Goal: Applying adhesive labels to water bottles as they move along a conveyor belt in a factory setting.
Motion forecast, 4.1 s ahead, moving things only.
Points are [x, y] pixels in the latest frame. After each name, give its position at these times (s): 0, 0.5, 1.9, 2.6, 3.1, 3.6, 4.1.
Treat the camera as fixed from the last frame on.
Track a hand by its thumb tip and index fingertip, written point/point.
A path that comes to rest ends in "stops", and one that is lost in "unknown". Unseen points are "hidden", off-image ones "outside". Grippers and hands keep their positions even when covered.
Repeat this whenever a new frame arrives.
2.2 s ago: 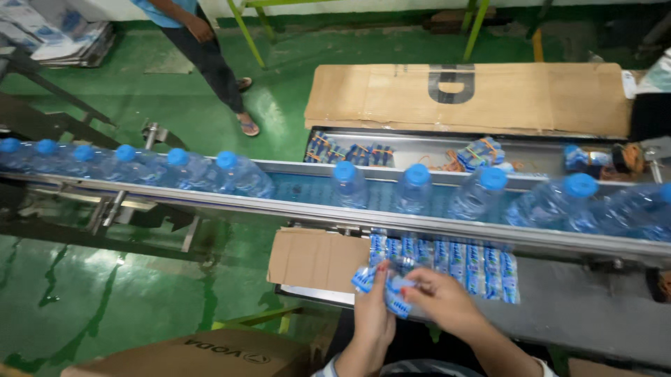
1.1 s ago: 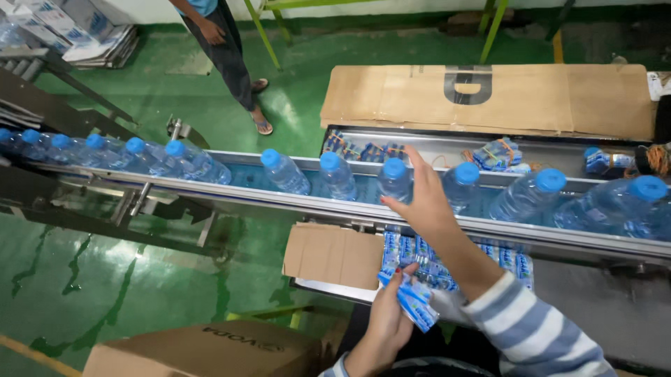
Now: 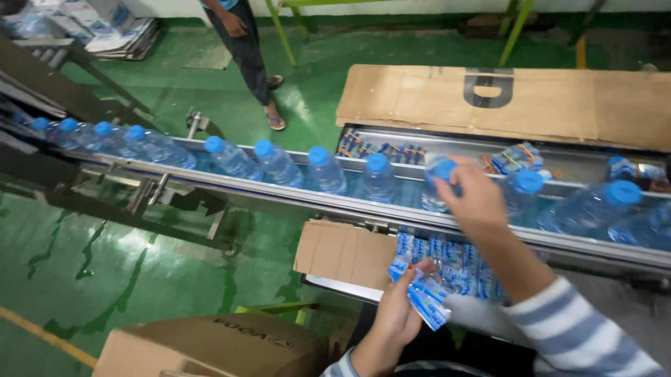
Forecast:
bunch of blue bottle labels: [425, 299] [397, 288] [472, 300] [497, 306] [540, 332] [582, 323] [550, 293]
blue label sleeve: hidden hidden hidden [523, 311] outside [670, 215] hidden
left hand: [416, 273]/[430, 265] [402, 272]/[407, 266] [465, 274]/[478, 271] [519, 297]/[513, 291] [541, 305]/[559, 302] [581, 294]/[600, 298] [565, 291]/[567, 285]
right hand: [441, 188]/[456, 191] [411, 280]/[419, 263] [547, 205]/[554, 213] [533, 319]/[530, 316] outside [638, 233]/outside [588, 323]/[585, 306]

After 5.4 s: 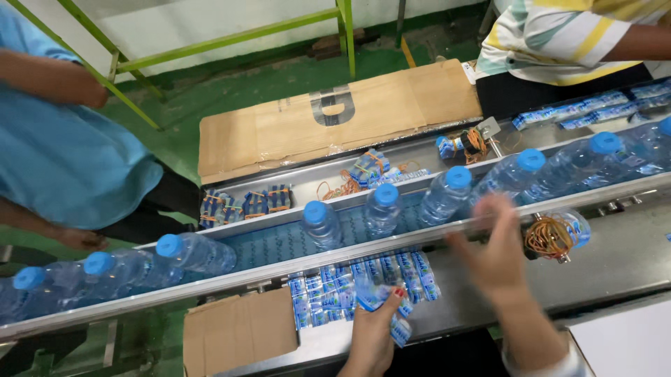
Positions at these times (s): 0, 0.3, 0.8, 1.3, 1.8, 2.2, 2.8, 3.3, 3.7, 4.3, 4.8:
bunch of blue bottle labels: [386, 310] [409, 317] [411, 315] [392, 294] [390, 323] [384, 323] [395, 331] [384, 325] [402, 323] [384, 333] [387, 349]
left hand: [401, 297]/[395, 293] [413, 296]/[413, 293] [408, 290]/[419, 286] [411, 280]/[411, 280] [393, 306]/[393, 306] [386, 308]/[386, 304] [377, 303]/[396, 294] [374, 304]/[390, 306] [402, 308]/[393, 309] [373, 309]/[373, 306] [400, 336]/[374, 313]
right hand: [443, 246]/[471, 219] [435, 308]/[434, 304] [505, 178]/[530, 173] [436, 269]/[434, 250] [426, 225]/[455, 175] [396, 283]/[413, 244] [513, 193]/[511, 199] [415, 258]/[440, 218] [422, 318]/[419, 324] [451, 183]/[466, 189] [422, 354]/[416, 315]

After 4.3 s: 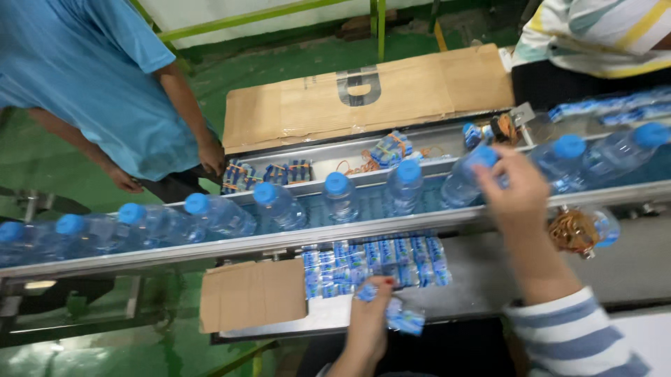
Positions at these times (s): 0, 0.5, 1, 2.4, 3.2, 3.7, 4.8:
bunch of blue bottle labels: [396, 312] [399, 325] [400, 347] [396, 330] [360, 347] [366, 297] [388, 297]
left hand: [388, 288]/[388, 285] [413, 314]/[390, 290] [403, 333]/[405, 317] [390, 299]/[402, 301] [363, 322]/[361, 329] [366, 288]/[367, 291] [400, 284]/[392, 281]
right hand: [481, 170]/[496, 178] [434, 335]/[431, 298] [418, 355]/[423, 358] [441, 295]/[443, 298] [365, 285]/[375, 267] [384, 284]/[384, 282] [416, 304]/[413, 299]

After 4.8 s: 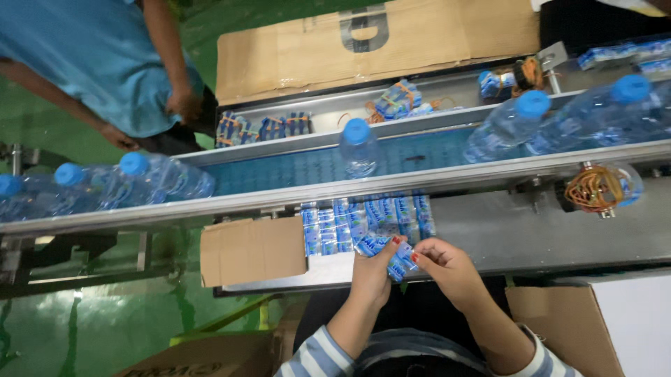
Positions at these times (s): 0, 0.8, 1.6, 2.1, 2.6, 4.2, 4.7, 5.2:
bunch of blue bottle labels: [388, 254] [416, 252] [425, 266] [429, 264] [433, 263] [407, 285] [410, 263] [399, 271]
blue label sleeve: [407, 257] [607, 115] hidden hidden hidden hidden hidden hidden
left hand: [401, 242]/[393, 238] [426, 238]/[428, 236] [424, 244]/[433, 243] [430, 239]/[444, 241] [447, 250]/[456, 253] [416, 260]/[416, 263] [420, 242]/[426, 260] [404, 252]/[414, 250]
right hand: [417, 261]/[414, 256] [582, 121]/[620, 115] [623, 190]/[626, 190] [572, 116]/[569, 107] [537, 129]/[570, 114] [611, 105]/[615, 111] [483, 111]/[486, 123] [415, 147]/[447, 100]

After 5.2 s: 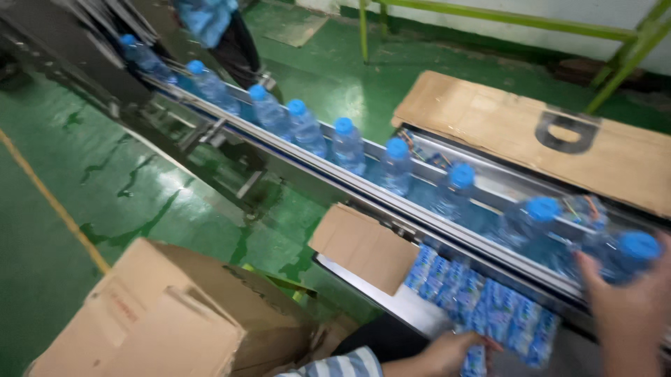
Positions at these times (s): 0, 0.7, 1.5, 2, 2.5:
bunch of blue bottle labels: [474, 359] [473, 347] [477, 326] [484, 332] [470, 363]
left hand: [490, 345]/[503, 352] [492, 343]/[489, 336] [485, 305]/[482, 314] [504, 323]/[478, 325] [471, 331]/[490, 338]
right hand: [585, 261]/[661, 241] [495, 365]/[492, 363] [563, 270]/[646, 236] [501, 352]/[496, 346] outside/[618, 375]

